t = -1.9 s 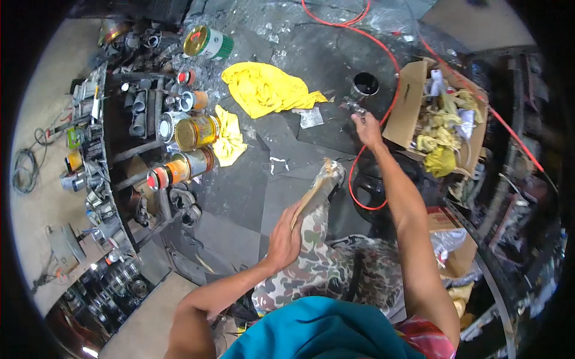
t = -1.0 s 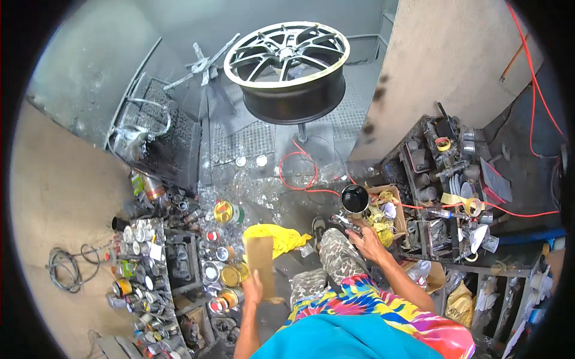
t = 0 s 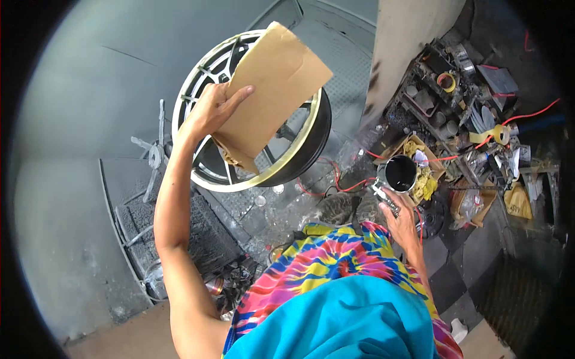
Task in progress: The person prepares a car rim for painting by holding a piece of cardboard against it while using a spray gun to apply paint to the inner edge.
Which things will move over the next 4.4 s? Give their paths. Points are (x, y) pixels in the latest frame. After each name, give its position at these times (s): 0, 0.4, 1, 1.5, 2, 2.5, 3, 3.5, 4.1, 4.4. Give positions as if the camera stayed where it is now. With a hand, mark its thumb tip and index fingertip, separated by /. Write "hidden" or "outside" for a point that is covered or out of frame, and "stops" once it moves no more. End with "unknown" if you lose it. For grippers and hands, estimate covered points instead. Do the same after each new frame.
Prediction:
brown cardboard sheet: (268, 92) (254, 93) (289, 160) (402, 217) (351, 176) (251, 107) (265, 114) (275, 122) (276, 124) (280, 124)
metal spray gun with paint cup: (391, 187) (372, 191) (384, 187) (400, 171) (396, 178) (392, 186) (388, 185) (366, 173) (362, 170) (360, 170)
left hand: (252, 87)/(240, 101) (239, 84)/(225, 93) (248, 194)/(259, 191) (311, 268)/(323, 250) (306, 245)/(307, 232) (235, 120)/(228, 113) (253, 127)/(245, 122) (267, 138)/(260, 135) (270, 141)/(265, 137) (274, 142)/(267, 138)
right hand: (382, 207)/(383, 191) (360, 208)/(363, 193) (372, 202)/(378, 188) (389, 208)/(393, 194) (387, 205)/(394, 191) (382, 203)/(387, 189) (377, 202)/(382, 188) (358, 197)/(363, 174) (344, 194)/(351, 173) (342, 193)/(350, 172)

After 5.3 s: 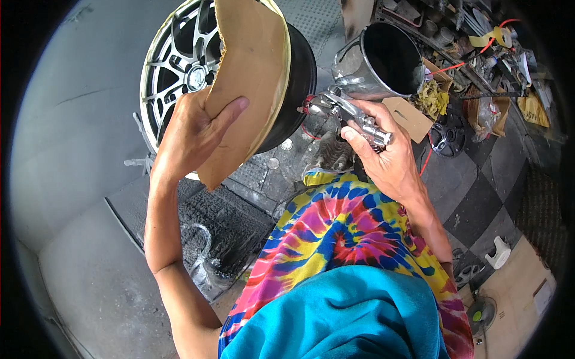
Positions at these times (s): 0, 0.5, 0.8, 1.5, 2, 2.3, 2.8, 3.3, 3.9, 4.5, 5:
metal spray gun with paint cup: (359, 97) (357, 98) (355, 102) (344, 113) (355, 97) (360, 90) (367, 77) (365, 78) (357, 94) (349, 107) (344, 116)
left hand: (246, 101)/(237, 103) (246, 100)/(236, 104) (247, 99)/(237, 102) (247, 98)/(236, 102) (249, 98)/(238, 102) (248, 99)/(237, 101) (249, 97)/(241, 98) (250, 92)/(242, 94) (253, 80)/(240, 88) (256, 79)/(247, 80) (257, 80)/(247, 81)
right hand: (345, 132)/(348, 106) (343, 132)/(346, 106) (341, 136)/(343, 110) (335, 148)/(336, 121) (340, 131)/(344, 105) (345, 123)/(348, 99) (352, 108)/(357, 86) (349, 109)/(354, 87) (344, 126)/(348, 102) (337, 141)/(339, 118) (334, 149)/(336, 124)

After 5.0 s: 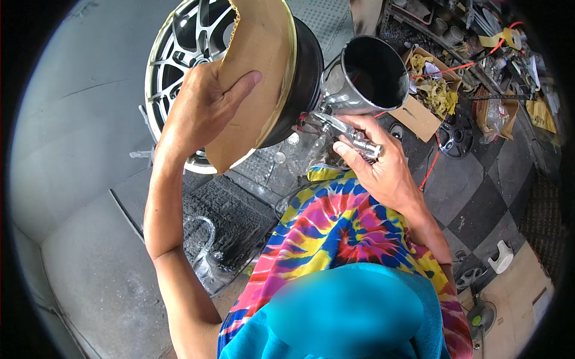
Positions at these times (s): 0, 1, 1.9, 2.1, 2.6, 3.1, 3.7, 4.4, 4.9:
brown cardboard sheet: (256, 70) (256, 70) (231, 75) (243, 75) (251, 73) (256, 68) stops
metal spray gun with paint cup: (348, 113) (381, 74) (374, 79) (371, 81) (368, 86) (370, 79) (373, 78) (366, 94) (368, 91)
left hand: (259, 76)/(250, 76) (259, 78)/(250, 80) (222, 62)/(218, 72) (231, 79)/(221, 87) (248, 73)/(234, 84) (257, 57)/(245, 64) (269, 51)/(259, 52) stops
right hand: (337, 147)/(340, 121) (367, 104)/(372, 84) (359, 111)/(365, 88) (356, 114)/(362, 91) (354, 117)/(358, 95) (356, 112)/(359, 90) (358, 108)/(362, 89) (351, 125)/(356, 103) (354, 122)/(358, 100)

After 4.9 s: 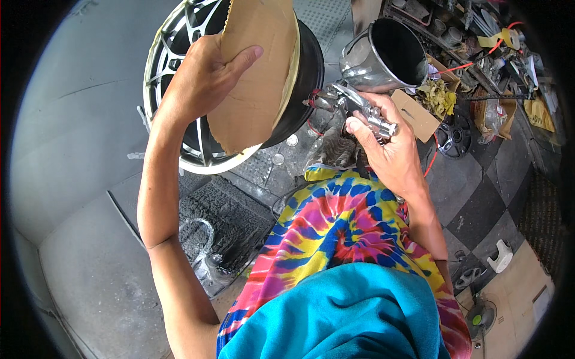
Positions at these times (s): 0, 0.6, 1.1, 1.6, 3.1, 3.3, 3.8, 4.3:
brown cardboard sheet: (255, 69) (255, 70) (250, 69) (211, 92) (479, 14) stops
metal spray gun with paint cup: (364, 91) (376, 73) (392, 60) (426, 97) (466, 109) (437, 95) (364, 100) (356, 97)
black and silver car rim: (234, 81) (234, 81) (234, 81) (234, 81) (234, 81) (234, 81) (219, 77) (226, 79)
left hand: (262, 51)/(252, 52) (262, 53)/(251, 52) (251, 53)/(242, 56) (200, 153)/(200, 150) (342, 2)/(363, 35) (231, 66)/(244, 74) (255, 59)/(268, 68) (259, 62)/(268, 63)
right hand: (350, 122)/(354, 100) (360, 102)/(366, 85) (375, 88)/(379, 68) (408, 118)/(411, 100) (458, 127)/(459, 112) (429, 120)/(428, 100) (348, 135)/(352, 107) (343, 130)/(348, 105)

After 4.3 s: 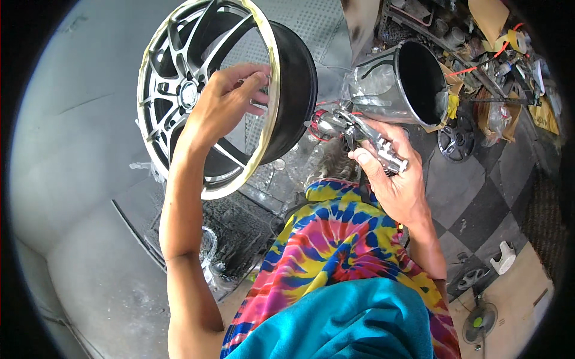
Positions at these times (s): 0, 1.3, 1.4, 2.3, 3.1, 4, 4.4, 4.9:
metal spray gun with paint cup: (370, 117) (354, 119) (354, 120) (354, 121) hidden (366, 112) (368, 109) (357, 119)
left hand: (262, 74)/(271, 73) (256, 105)/(270, 111) (256, 104)/(269, 111) (248, 114)/(264, 103) stops
right hand: (356, 154)/(361, 125) (342, 158)/(343, 128) stops

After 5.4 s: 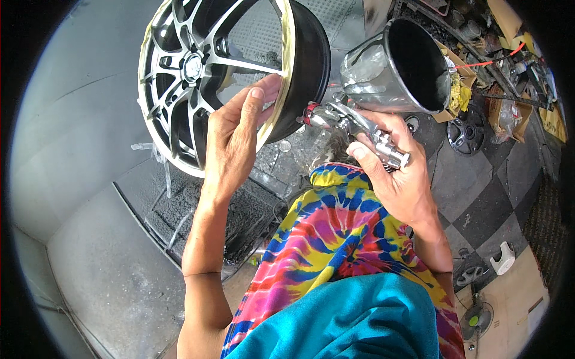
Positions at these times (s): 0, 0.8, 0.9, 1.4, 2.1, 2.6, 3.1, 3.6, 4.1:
metal spray gun with paint cup: (367, 105) (385, 86) (388, 83) (400, 65) (402, 66) (393, 76) (377, 93) (369, 101) (381, 93)
black and silver car rim: (231, 73) (233, 71) (233, 71) (233, 71) (223, 66) (227, 65) (226, 68) (226, 66) (218, 64)
left hand: (258, 86)/(274, 78) (259, 86)/(276, 80) (260, 87)/(277, 80) (261, 87)/(279, 81) (270, 80)/(283, 70) (263, 70)/(285, 66) (263, 66)/(287, 65) (267, 63)/(288, 61) (287, 74)/(298, 65)
right hand: (353, 147)/(356, 116) (371, 121)/(375, 93) (372, 118)/(377, 91) (384, 94)/(389, 69) (388, 97)/(393, 74) (379, 109)/(382, 81) (361, 131)/(366, 103) (356, 140)/(359, 108) (362, 133)/(367, 107)

